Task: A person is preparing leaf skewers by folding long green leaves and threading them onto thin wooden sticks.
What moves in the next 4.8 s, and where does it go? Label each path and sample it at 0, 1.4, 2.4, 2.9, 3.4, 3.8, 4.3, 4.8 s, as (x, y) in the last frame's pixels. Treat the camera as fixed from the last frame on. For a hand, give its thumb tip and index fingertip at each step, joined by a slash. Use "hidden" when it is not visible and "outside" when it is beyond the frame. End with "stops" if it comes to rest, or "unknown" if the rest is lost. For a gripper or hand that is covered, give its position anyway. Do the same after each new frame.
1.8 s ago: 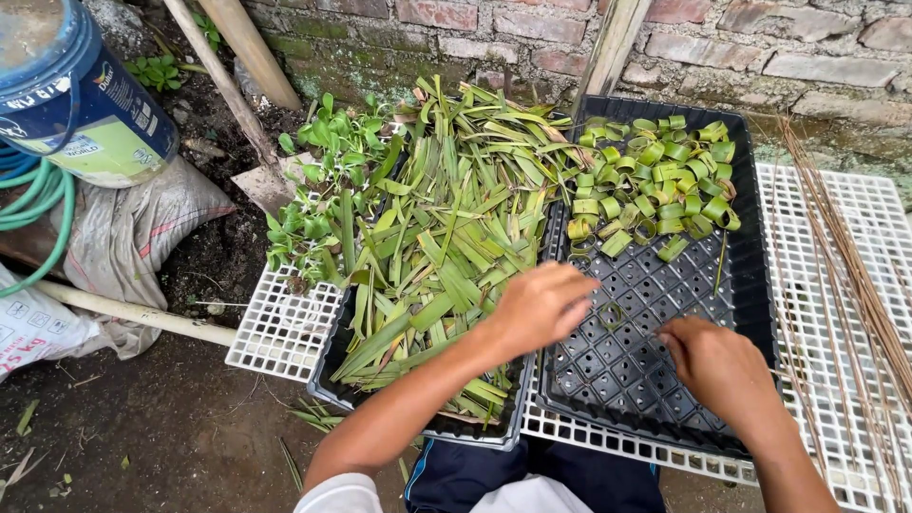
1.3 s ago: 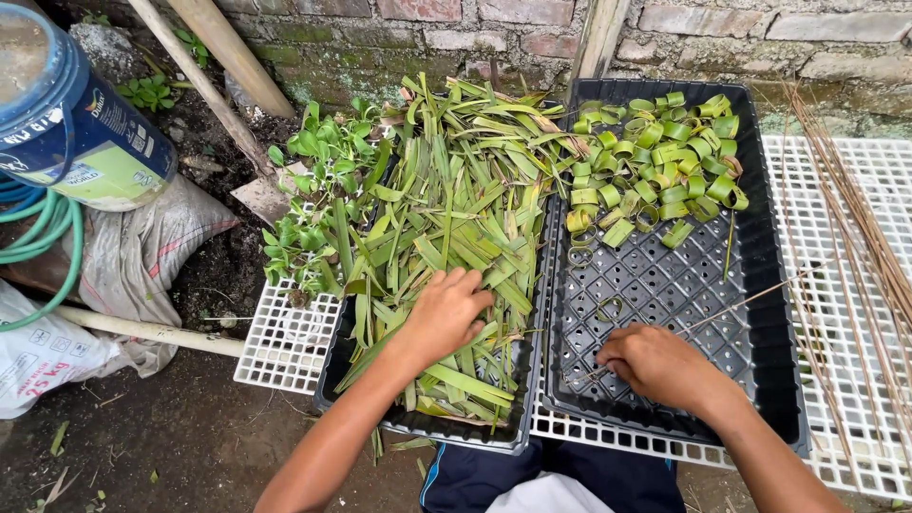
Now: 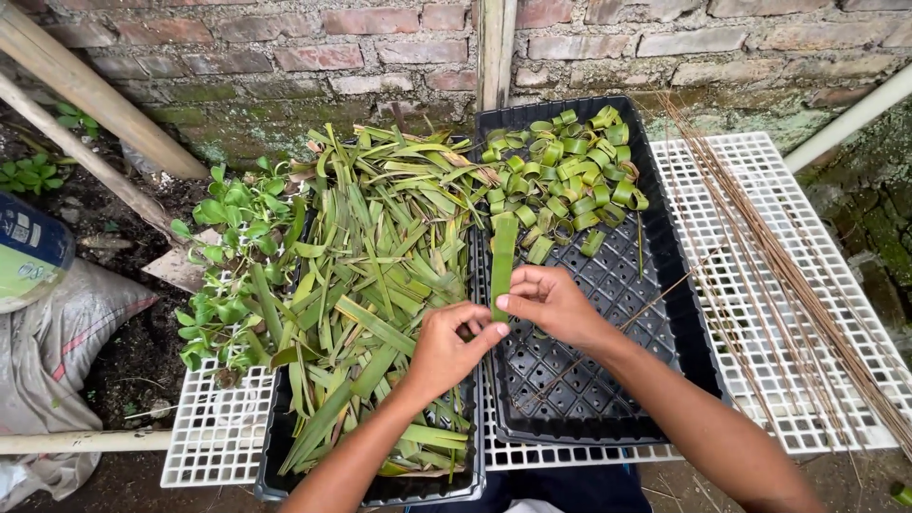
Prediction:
green leaf strip: (502, 264) (487, 329) (459, 300) (451, 304) (454, 314) (467, 323) (474, 330) (481, 336)
left hand: (506, 328)/(494, 330) (472, 303)/(475, 301) (457, 301)/(460, 301) (451, 300)/(444, 284) (450, 300)/(447, 290) (453, 307)/(466, 301) (457, 314)/(472, 318) (466, 327)/(478, 329)
right hand: (503, 305)/(500, 293) (485, 316)/(485, 320) (493, 297)/(488, 277) (475, 342)/(468, 350) (467, 350)/(460, 355) (476, 329)/(483, 280) (483, 330)/(483, 283) (486, 336)/(481, 284)

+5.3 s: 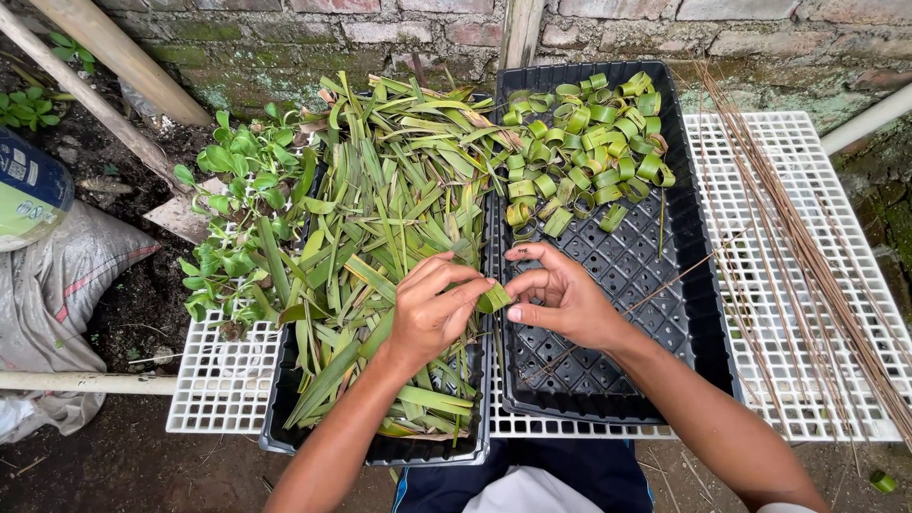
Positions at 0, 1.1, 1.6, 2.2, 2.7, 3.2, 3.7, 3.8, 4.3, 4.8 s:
green leaf strip: (493, 298) (503, 297) (502, 279) (500, 278) (505, 279) (499, 273) (482, 262) (484, 264) (484, 264) (474, 259)
thin wooden stick: (641, 302) (641, 302) (641, 302) (641, 302) (641, 302) (641, 302) (641, 302) (641, 302) (641, 302) (612, 265)
left hand: (480, 285)/(493, 287) (494, 287)/(505, 288) (494, 280)/(497, 273) (497, 285)/(502, 283) (512, 293)/(508, 291) (504, 292)/(504, 276) (494, 276)/(495, 273) (494, 274)/(495, 266) (492, 279)/(492, 265) (481, 272)/(480, 257)
right hand: (509, 315)/(506, 251) (512, 304)/(512, 253) (511, 291)/(507, 270) (511, 289)/(508, 259) (512, 287)/(510, 264) (506, 285)/(513, 258) (552, 379)/(546, 369) (566, 387)/(561, 379) (557, 384)/(562, 385) (524, 374)/(526, 376)

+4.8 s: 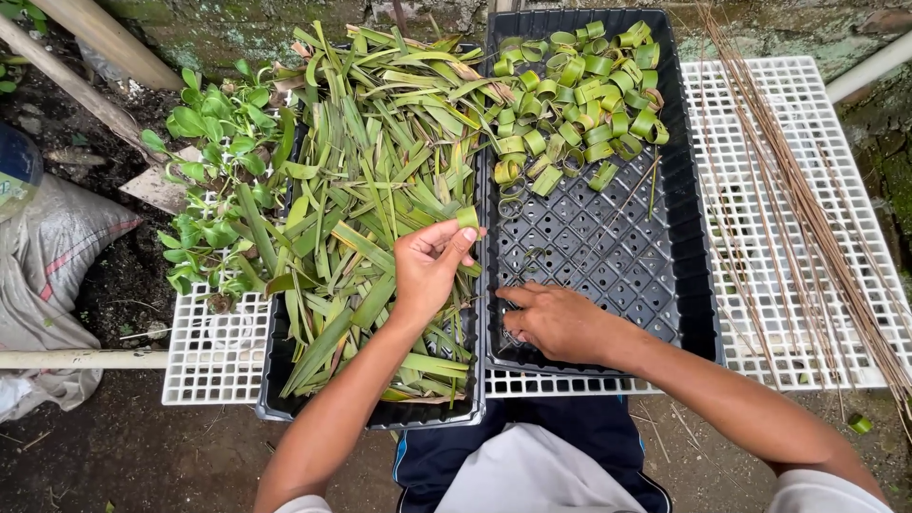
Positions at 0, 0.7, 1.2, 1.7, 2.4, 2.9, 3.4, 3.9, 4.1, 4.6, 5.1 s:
green leaf strip: (466, 218) (472, 224) (479, 229) (478, 229) (479, 236) (484, 232) (492, 232) (498, 238) stops
thin wooden stick: (610, 218) (618, 241) (598, 265) (597, 278) (598, 283) (605, 263) (613, 237) (610, 231) (608, 227) (609, 233) (618, 234)
left hand: (474, 232)/(472, 216) (480, 238)/(479, 219) (489, 249)/(485, 223) (486, 247)/(484, 228) (482, 248)/(487, 236) (479, 247)/(485, 227) (488, 247)/(494, 237) (492, 254)/(497, 246) (492, 256)/(499, 250) (488, 256)/(496, 251) (498, 255)/(502, 243)
right hand: (519, 334)/(521, 336) (509, 239)/(495, 235) (506, 245)/(499, 240) (507, 247)/(503, 243) (501, 252)/(501, 252) (506, 241)/(496, 239) (508, 244)/(506, 239) (507, 244)/(501, 244) (507, 250)/(500, 248) (511, 250)/(503, 250) (511, 250)/(510, 249)

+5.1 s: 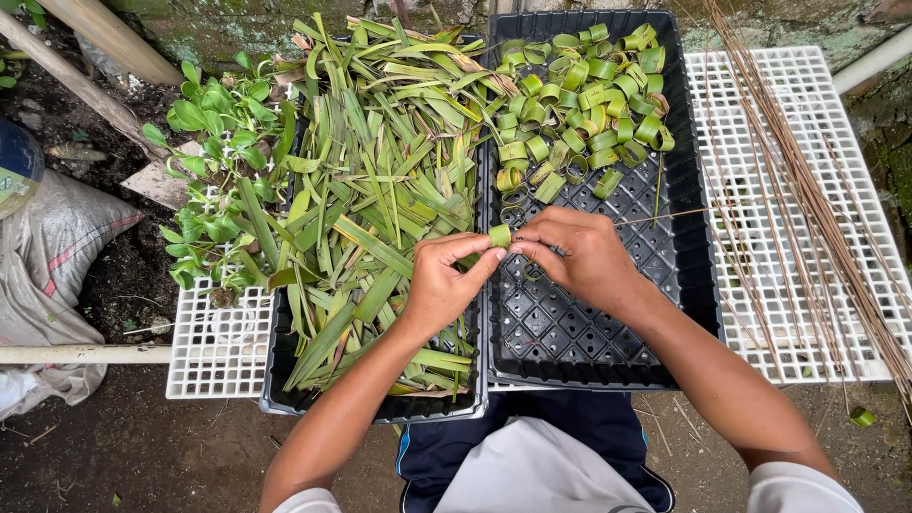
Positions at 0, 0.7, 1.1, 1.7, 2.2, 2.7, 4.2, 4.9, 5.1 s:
green leaf strip: (500, 237) (485, 237) (486, 241) (337, 135) (311, 137) stops
green leaf strip with yellow edge: hidden hidden hidden hidden hidden hidden (462, 243) (505, 237) (491, 254)
thin wooden stick: (624, 222) (633, 252) (653, 292) (649, 262) (658, 294) (655, 312) (605, 323) stops
left hand: (500, 247)/(504, 235) (486, 243)/(493, 240) (490, 257)/(489, 257) (366, 181)/(345, 151) (305, 225)/(314, 214) (358, 237)/(347, 249) (450, 227)/(448, 213) (338, 185)/(315, 152) (475, 244)/(477, 232)
right hand: (513, 242)/(512, 241) (520, 248)/(509, 245) (538, 262)/(522, 261) (551, 249)/(540, 245) (569, 290)/(568, 297) (552, 302)/(556, 294) (491, 275)/(479, 261) (514, 237)/(534, 206) (500, 257)/(517, 216)

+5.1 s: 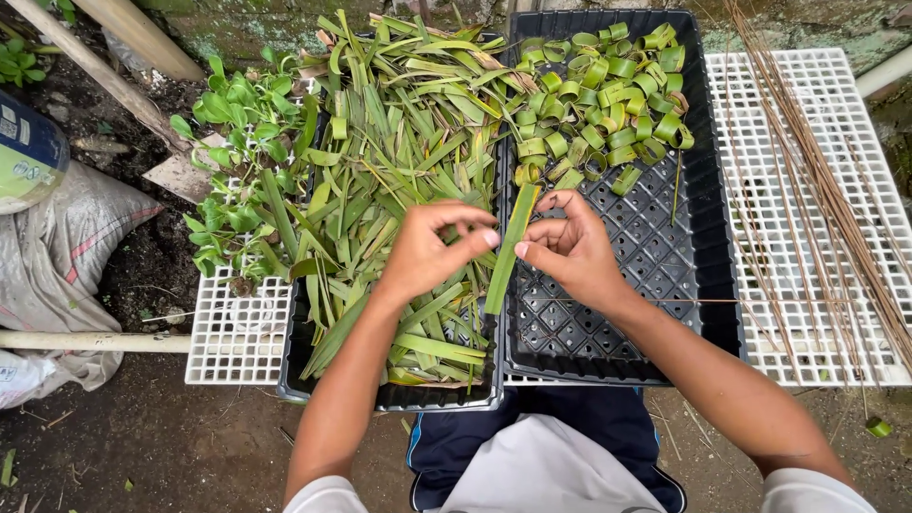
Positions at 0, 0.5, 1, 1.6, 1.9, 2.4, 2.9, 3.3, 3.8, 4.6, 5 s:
green leaf strip with yellow edge: (510, 248) (480, 227) (498, 229) (513, 250) (509, 254) (514, 253) (515, 235) (512, 234) (509, 224) (503, 219) (508, 225)
thin wooden stick: (650, 301) (650, 301) (650, 301) (650, 301) (650, 301) (650, 301) (650, 301) (650, 301) (650, 301) (643, 283) (647, 264)
left hand: (496, 235)/(498, 225) (484, 224)/(480, 215) (493, 231)/(491, 209) (494, 234)/(513, 232) (492, 235)/(513, 238) (494, 240)/(513, 244) (505, 239)/(510, 235) (503, 235)/(508, 231) (517, 239)/(518, 226) (506, 233)/(513, 220) (509, 240)/(513, 224)
right hand: (519, 251)/(537, 211) (502, 272)/(490, 266) (501, 272)/(491, 270) (515, 257)/(521, 208) (521, 257)/(520, 210) (522, 263)/(521, 213) (524, 253)/(521, 217) (522, 252)/(518, 215) (517, 243)/(532, 207) (555, 283)/(556, 298) (539, 243)/(535, 243)

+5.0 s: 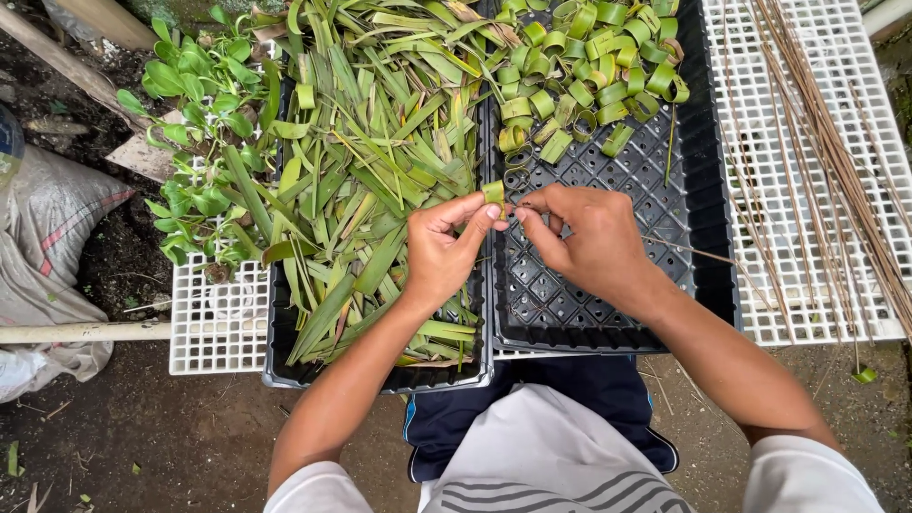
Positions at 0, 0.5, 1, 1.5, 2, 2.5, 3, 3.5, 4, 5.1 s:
green leaf strip with yellow edge: (493, 194) (493, 200) (502, 207) (501, 199) (501, 220) (507, 213) (509, 210) (472, 193) (449, 167) hidden
thin wooden stick: (646, 238) (628, 242) (628, 239) (629, 199) (622, 193) (634, 194) (639, 199) (626, 240) (640, 227) (684, 201)
left hand: (495, 210)/(498, 192) (494, 212)/(497, 191) (495, 217)/(503, 203) (494, 215)/(500, 204) (493, 226)/(500, 222) (494, 219)/(507, 210) (506, 227)/(510, 208) (477, 209)/(479, 202) (448, 179)/(459, 167) (439, 216)/(467, 198)
right hand: (527, 212)/(523, 211) (517, 215)/(516, 220) (518, 209)/(508, 211) (513, 210)/(513, 202) (510, 222)/(506, 227) (523, 210)/(513, 212) (523, 214)/(518, 214) (543, 225)/(534, 219) (590, 220)/(584, 212) (562, 263)/(560, 254)

